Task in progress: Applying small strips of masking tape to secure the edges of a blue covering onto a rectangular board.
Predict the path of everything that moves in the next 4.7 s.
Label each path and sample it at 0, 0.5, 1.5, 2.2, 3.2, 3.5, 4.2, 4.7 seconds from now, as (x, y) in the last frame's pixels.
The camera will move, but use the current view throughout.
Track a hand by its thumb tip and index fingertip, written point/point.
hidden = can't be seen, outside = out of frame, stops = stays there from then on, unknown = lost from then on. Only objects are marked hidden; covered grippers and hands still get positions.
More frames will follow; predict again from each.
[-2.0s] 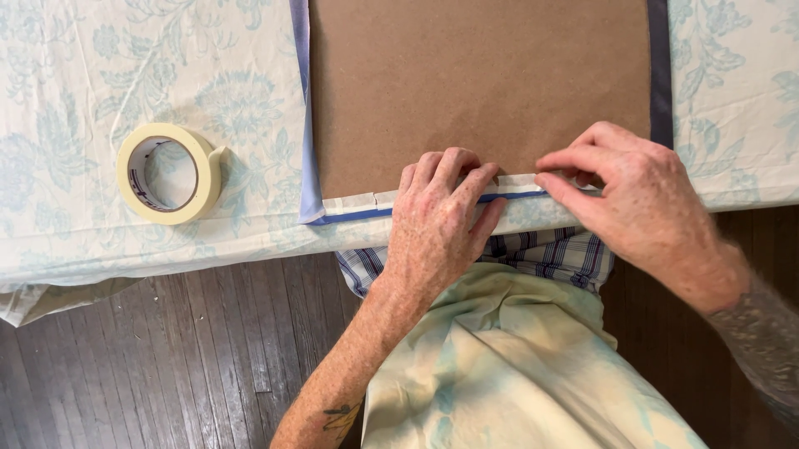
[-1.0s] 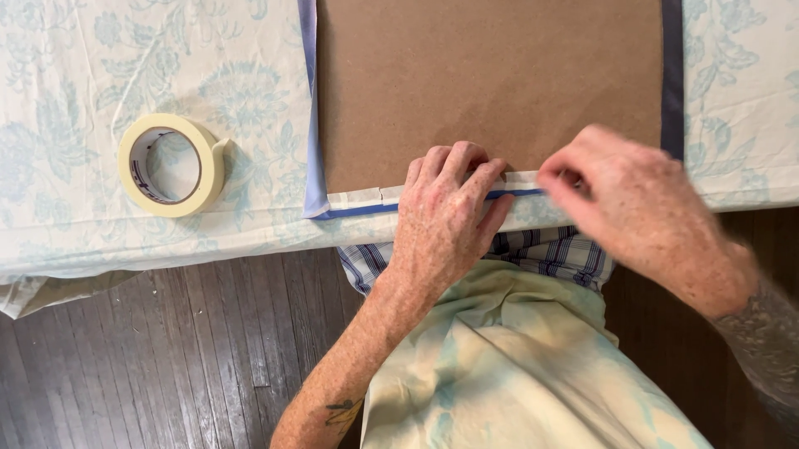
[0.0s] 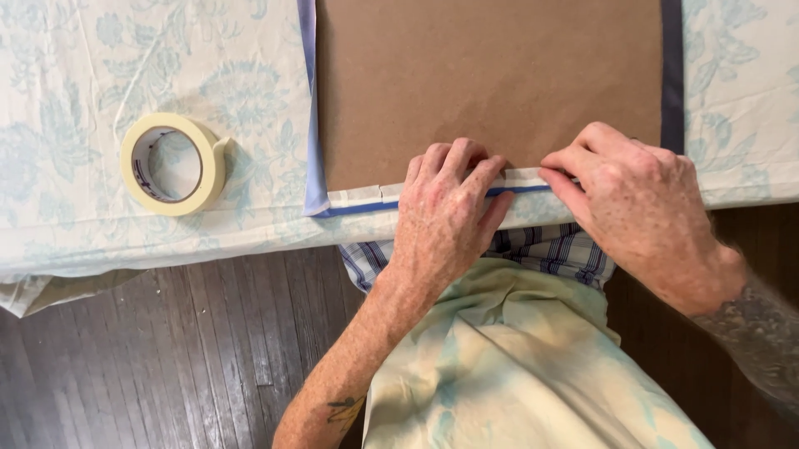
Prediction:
left hand: (505, 192)/(497, 170) (507, 193)/(511, 173) (516, 188)/(505, 185) (514, 181)/(489, 181) (517, 181)/(490, 177) (501, 185)/(474, 153) (503, 179)/(484, 146) (500, 212)/(504, 183)
right hand: (542, 174)/(558, 168) (542, 178)/(548, 183) (539, 187)/(541, 185) (528, 184)/(547, 186) (520, 182)/(547, 185) (524, 184)/(551, 185) (540, 173)/(550, 157) (535, 183)/(564, 164)

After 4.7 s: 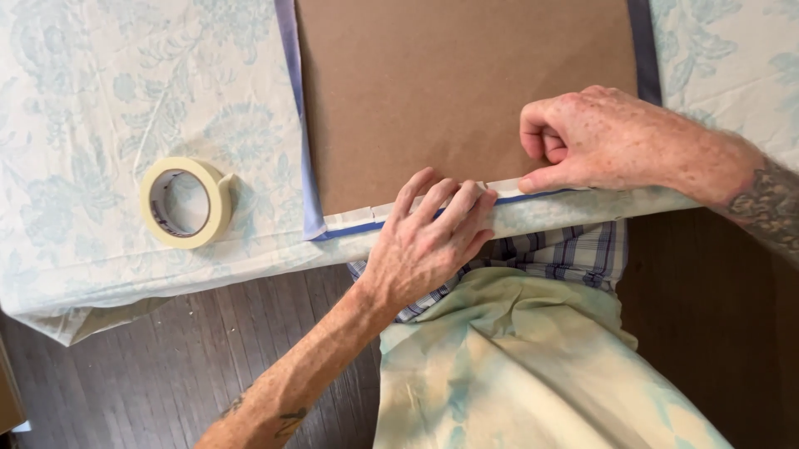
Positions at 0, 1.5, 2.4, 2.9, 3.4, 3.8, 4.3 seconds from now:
roll of masking tape: (185, 203) (185, 203) (189, 199) (187, 205) (355, 186) (382, 141) (467, 127)
small strip of masking tape: hidden hidden hidden hidden hidden (482, 161) (584, 138)
left hand: (489, 219)/(487, 191) (585, 242)/(540, 162) (236, 216)/(207, 190) (233, 215)/(209, 191) (418, 221)/(399, 180) (438, 189)/(431, 130) (537, 143)/(536, 140)
right hand: (523, 187)/(550, 166) (597, 197)/(576, 158) (590, 215)/(568, 179) (568, 172)/(550, 149) (422, 199)/(417, 167) (505, 164)/(533, 146) (546, 160)/(557, 128)

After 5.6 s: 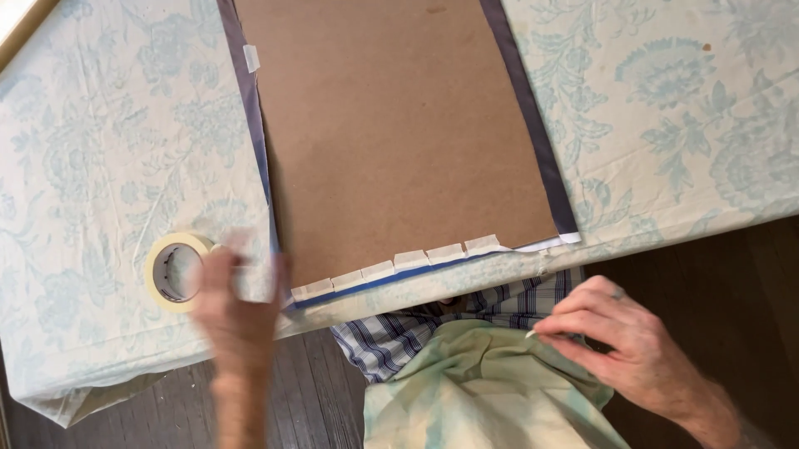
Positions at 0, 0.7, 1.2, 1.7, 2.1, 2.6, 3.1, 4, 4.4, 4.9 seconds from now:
small strip of masking tape: (532, 333) (586, 235) (546, 257) (531, 255) (510, 254) (509, 246) (508, 241) (508, 236) stops
left hand: (277, 255)/(247, 262) (413, 244)/(432, 242) (497, 234)/(497, 234) (501, 225)/(495, 226) (509, 269)/(492, 270) (489, 243)/(487, 261) (501, 242)/(489, 249) (496, 230)/(492, 225) (494, 227)/(498, 221) (486, 238)/(495, 223)
right hand: (542, 346)/(539, 330) (583, 265)/(599, 214) (552, 266)/(550, 259) (532, 260)/(533, 254) (536, 261)/(520, 258) (519, 251)/(524, 246) (521, 240)/(528, 240) (521, 237)/(532, 231) (518, 236)/(530, 223) (520, 227)/(528, 218)

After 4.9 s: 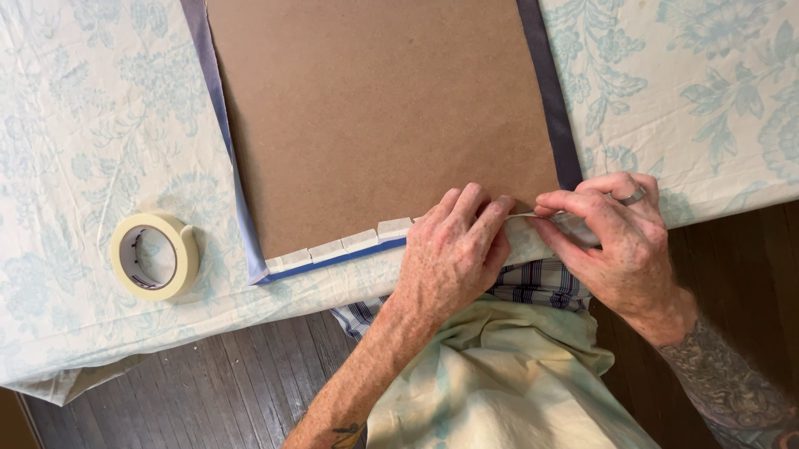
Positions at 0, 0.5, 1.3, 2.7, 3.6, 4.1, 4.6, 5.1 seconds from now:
small strip of masking tape: (522, 216) (525, 210) (525, 219) (517, 209) (513, 205) (514, 205) (520, 208) (540, 215)
left hand: (494, 221)/(506, 205) (500, 209)/(492, 217) (491, 215)/(500, 223) (504, 203)/(487, 206) (498, 198)/(490, 199) (496, 198)/(489, 203) (493, 204)/(493, 201) (531, 218)/(524, 217)
right hand: (533, 209)/(545, 200) (531, 208)/(547, 194) (531, 217)/(534, 202) (523, 218)/(533, 195) (516, 216)/(528, 198) (529, 202)/(530, 192) (545, 220)/(548, 200) (544, 210)/(552, 202)

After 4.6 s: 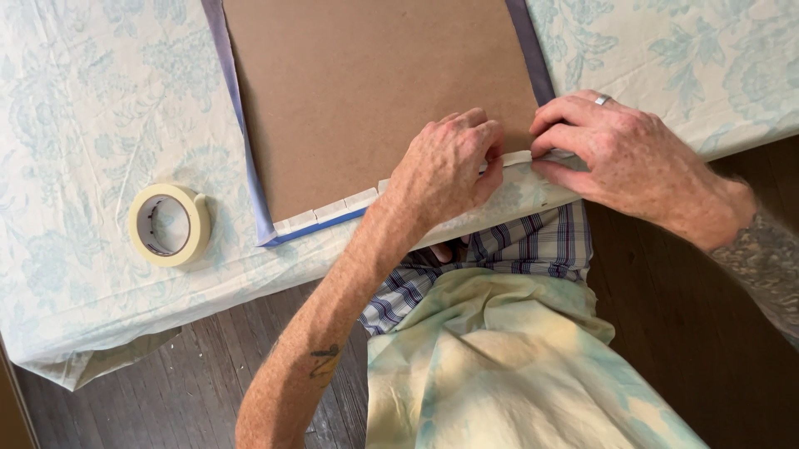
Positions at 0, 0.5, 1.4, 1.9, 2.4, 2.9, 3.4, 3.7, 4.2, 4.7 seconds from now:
small strip of masking tape: (516, 157) (534, 158) (529, 155) (529, 154) (535, 151) (537, 153) (536, 155) (537, 155) (533, 156) (518, 163)
left hand: (490, 156)/(491, 155) (526, 161)/(520, 162) (520, 159)/(530, 159) (520, 161)/(531, 160) (527, 155)/(541, 153) (528, 156)/(530, 160) (530, 158)/(530, 163) (532, 157)/(530, 162) (515, 162)/(541, 137) (506, 166)/(498, 163)
right hand: (540, 166)/(542, 147) (538, 152)/(545, 143) (537, 141)/(546, 138) (541, 138)/(548, 139) (540, 148)/(546, 139) (543, 147)/(546, 138) (542, 148)/(547, 136) (543, 148)/(546, 136) (546, 151)/(552, 135) (522, 166)/(527, 149)

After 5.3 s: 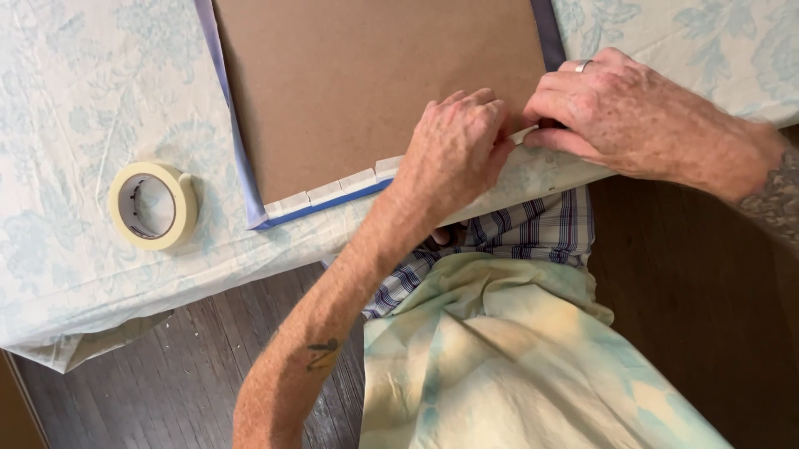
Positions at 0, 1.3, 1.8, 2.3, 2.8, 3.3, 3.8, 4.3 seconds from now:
left hand: (507, 138)/(492, 138) (498, 137)/(486, 137) (497, 132)/(490, 132) (506, 127)/(496, 122) (501, 144)/(490, 109) (509, 149)/(486, 89) (496, 138)/(475, 114) (487, 177)/(485, 143)
right hand: (534, 143)/(541, 121) (523, 145)/(536, 125) (520, 139)/(540, 113) (517, 130)/(529, 114) (524, 134)/(564, 135) (527, 141)/(541, 98) (534, 137)/(551, 91) (505, 145)/(534, 131)

